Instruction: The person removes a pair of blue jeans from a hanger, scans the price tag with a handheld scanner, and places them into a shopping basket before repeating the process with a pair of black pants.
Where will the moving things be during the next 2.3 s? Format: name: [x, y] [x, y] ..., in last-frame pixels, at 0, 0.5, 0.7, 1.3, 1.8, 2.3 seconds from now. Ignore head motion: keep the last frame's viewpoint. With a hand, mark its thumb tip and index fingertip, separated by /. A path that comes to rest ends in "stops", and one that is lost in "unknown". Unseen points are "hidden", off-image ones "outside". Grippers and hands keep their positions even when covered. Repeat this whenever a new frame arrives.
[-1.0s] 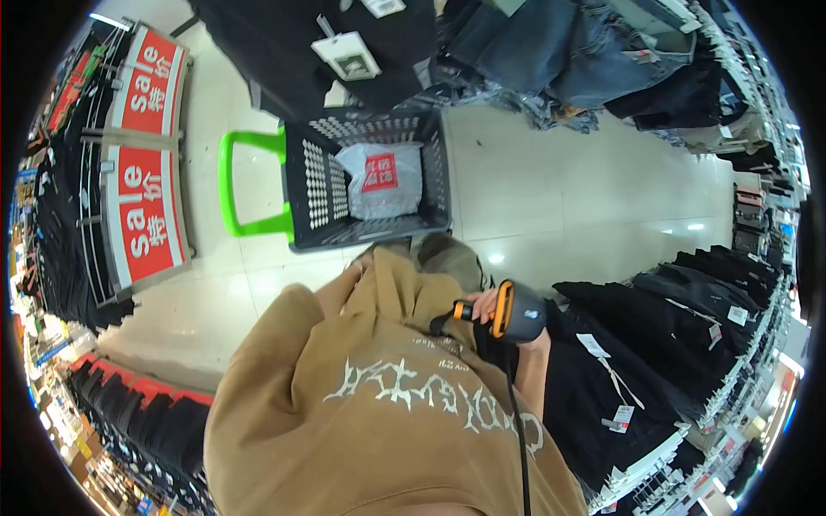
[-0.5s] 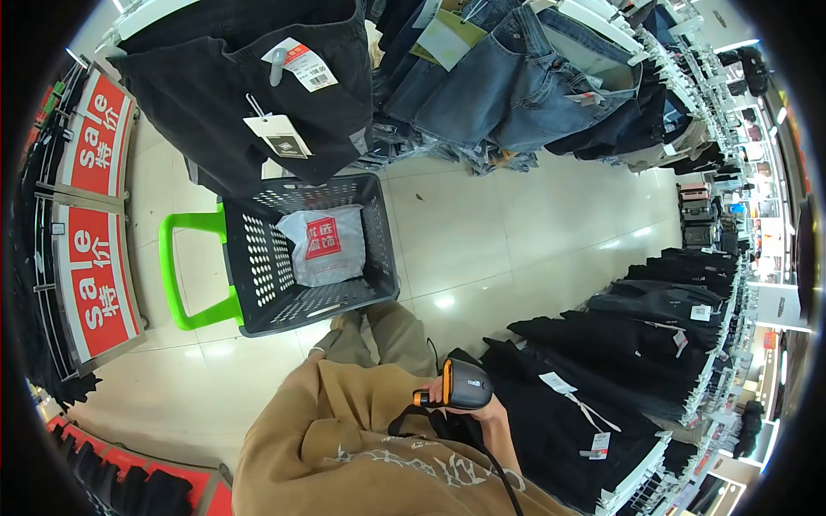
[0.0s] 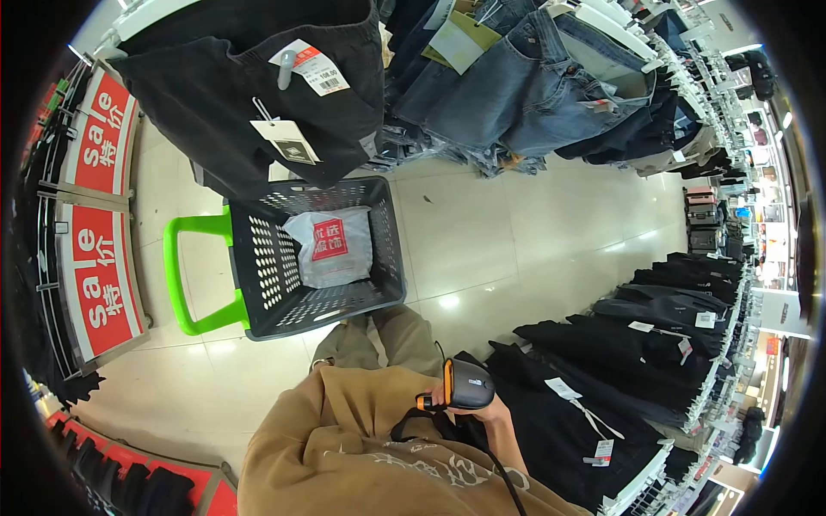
black and orange barcode scanner: [465, 384] [456, 393] [466, 396] [467, 401] [468, 394] [504, 371]
small black handheld device: hidden hidden hidden hidden [324, 388] [338, 351]
left hand: [340, 362]/[339, 355] [336, 365]/[335, 359] [342, 369]/[341, 363] [353, 372]/[353, 364] [317, 392]/[322, 378] [324, 358]/[323, 339]
right hand: [446, 412]/[443, 390] [440, 420]/[435, 394] [449, 422]/[444, 399] [457, 428]/[451, 400] [448, 423]/[445, 393] [471, 398]/[475, 381]

